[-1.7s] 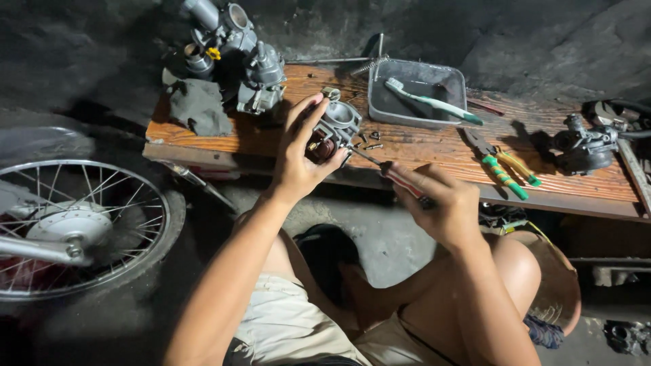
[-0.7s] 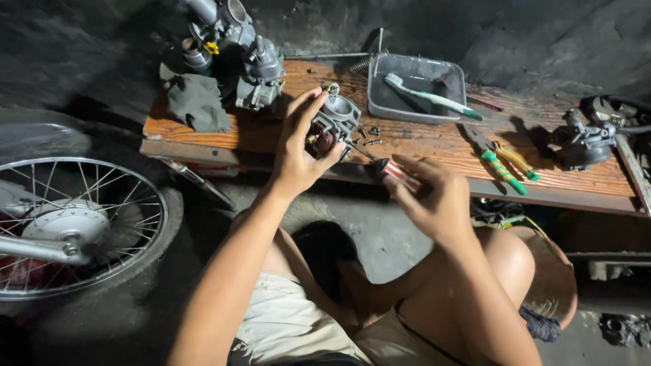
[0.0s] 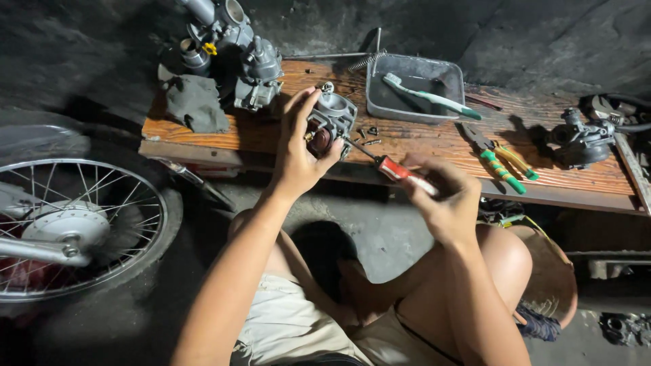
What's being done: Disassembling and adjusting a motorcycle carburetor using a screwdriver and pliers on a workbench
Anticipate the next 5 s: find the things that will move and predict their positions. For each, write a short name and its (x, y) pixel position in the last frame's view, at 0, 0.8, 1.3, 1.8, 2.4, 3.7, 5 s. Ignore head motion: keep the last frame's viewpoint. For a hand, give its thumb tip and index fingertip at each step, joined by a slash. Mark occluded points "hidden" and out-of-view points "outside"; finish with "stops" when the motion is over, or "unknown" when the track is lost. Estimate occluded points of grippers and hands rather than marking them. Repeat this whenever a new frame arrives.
screwdriver with stars-and-stripes handle: (394, 170) (395, 177) (398, 126) (364, 131) (366, 149) (364, 139) (423, 141)
left hand: (341, 141)/(319, 93) (338, 142)/(322, 93) (341, 146)/(324, 100) (338, 147)/(327, 95) (336, 143)/(322, 95) (337, 143)/(319, 95) (322, 135)/(307, 89)
right hand: (397, 181)/(405, 158) (393, 191)/(400, 168) (372, 139)/(386, 134) (345, 140)/(361, 131) (346, 148)/(363, 155) (353, 142)/(362, 148) (415, 158)/(424, 137)

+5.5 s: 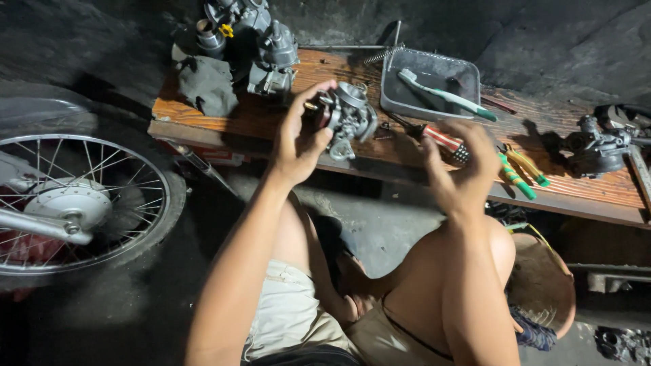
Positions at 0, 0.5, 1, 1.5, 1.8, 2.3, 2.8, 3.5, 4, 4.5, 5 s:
grey carburetor with exposed brown floats: (342, 118) (365, 145) (369, 149) (376, 152) (380, 152) (377, 140) (364, 135) (350, 131) (336, 118) (331, 109) (336, 115)
left hand: (333, 129)/(330, 85) (366, 161)/(366, 101) (379, 167)/(378, 102) (385, 172)/(381, 101) (386, 168)/(387, 101) (381, 170)/(368, 106) (365, 159)/(349, 104) (355, 148)/(339, 110) (338, 130)/(321, 88) (339, 125)/(317, 82) (348, 133)/(328, 89)
right hand: (424, 140)/(437, 125) (381, 172)/(397, 106) (379, 183)/(386, 109) (383, 181)/(390, 119) (384, 176)/(391, 126) (381, 161)/(397, 116) (369, 151)/(384, 121) (359, 142)/(379, 126) (362, 136)/(361, 110) (432, 154)/(433, 150) (387, 146)/(385, 143)

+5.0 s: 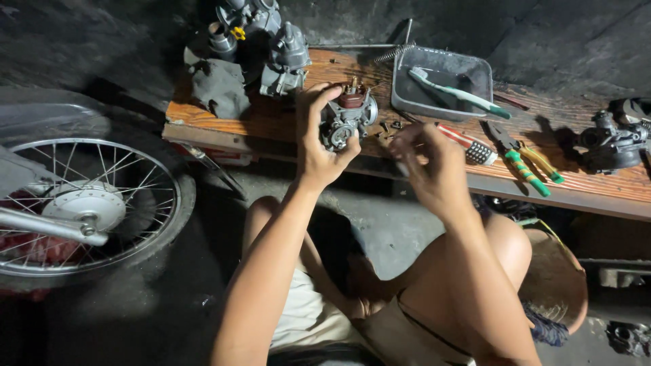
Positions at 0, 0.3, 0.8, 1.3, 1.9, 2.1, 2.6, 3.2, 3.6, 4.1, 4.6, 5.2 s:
grey carburetor with exposed brown floats: (348, 116) (348, 117) (350, 118) (350, 119) (351, 120) (352, 121) (353, 121) (352, 120) (353, 120) (355, 123) stops
screwdriver with stars-and-stripes handle: (454, 138) (454, 138) (454, 138) (454, 138) (454, 138) (447, 136) (413, 169) (404, 173) (401, 176) (400, 182) (404, 186) (402, 190)
left hand: (360, 134)/(340, 90) (358, 136)/(339, 91) (362, 137)/(341, 91) (362, 138)/(344, 96) (364, 140)/(345, 99) (365, 140)/(346, 100) (366, 140)/(345, 97) (366, 139)/(344, 97) (367, 141)/(344, 98) (367, 141)/(353, 106) (369, 144)/(357, 112) (371, 144)/(359, 109)
right hand: (398, 145)/(396, 143) (362, 138)/(369, 135) (367, 134)/(369, 130) (361, 132)/(370, 125) (413, 142)/(414, 126) (451, 150)/(461, 135) (422, 185)/(425, 171) (413, 189)/(419, 178) (409, 192)/(410, 179) (411, 182)/(400, 203) (396, 191)/(407, 192) (409, 177)/(395, 200)

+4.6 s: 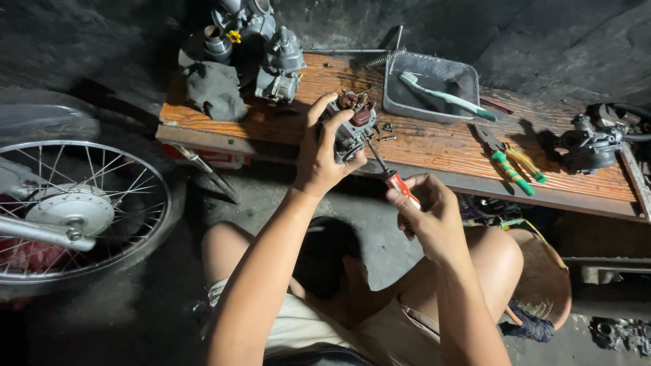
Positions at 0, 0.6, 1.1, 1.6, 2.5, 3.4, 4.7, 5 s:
screwdriver with stars-and-stripes handle: (397, 185) (397, 189) (399, 187) (400, 190) (399, 186) (410, 178) stops
right hand: (389, 191)/(400, 191) (402, 176)/(388, 199) (404, 180)/(399, 193) (404, 176)/(391, 197) (418, 187)/(394, 183) (426, 201)/(434, 186) (453, 201)/(425, 200) (451, 199)/(426, 211)

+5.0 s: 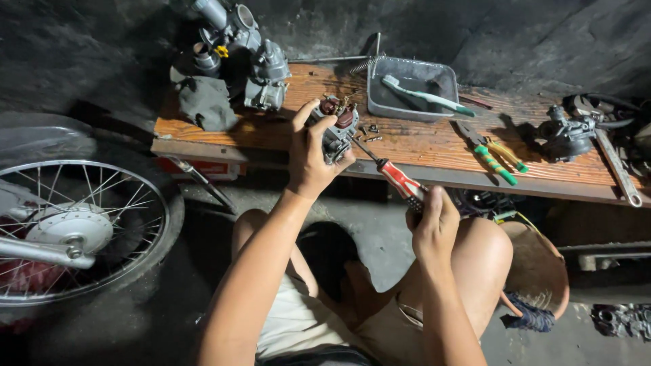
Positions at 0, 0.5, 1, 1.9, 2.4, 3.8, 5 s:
grey carburetor with exposed brown floats: (336, 127) (330, 123) (326, 119) stops
screwdriver with stars-and-stripes handle: (394, 174) (393, 159) (397, 135) (394, 145) (398, 141) (393, 149) (390, 149)
left hand: (349, 145)/(334, 117) (346, 136)/(326, 111) stops
right hand: (438, 191)/(416, 205) (441, 167)/(422, 186) (446, 139)/(440, 130) (430, 148)/(422, 162) (431, 149)/(427, 148) (390, 164)/(406, 146) (381, 163)/(393, 143)

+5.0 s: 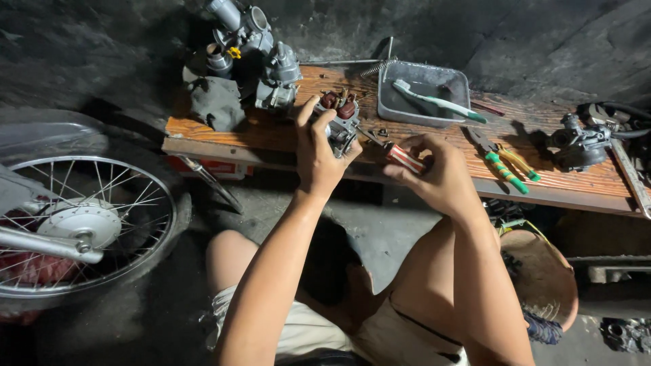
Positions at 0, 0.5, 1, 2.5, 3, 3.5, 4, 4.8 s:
right hand: (389, 168)/(401, 149) (392, 148)/(395, 168) (383, 166)/(392, 160) (381, 172)/(397, 151) (389, 161)/(393, 155) (391, 171)/(393, 154) (389, 160)/(392, 159) (394, 152)/(395, 161)

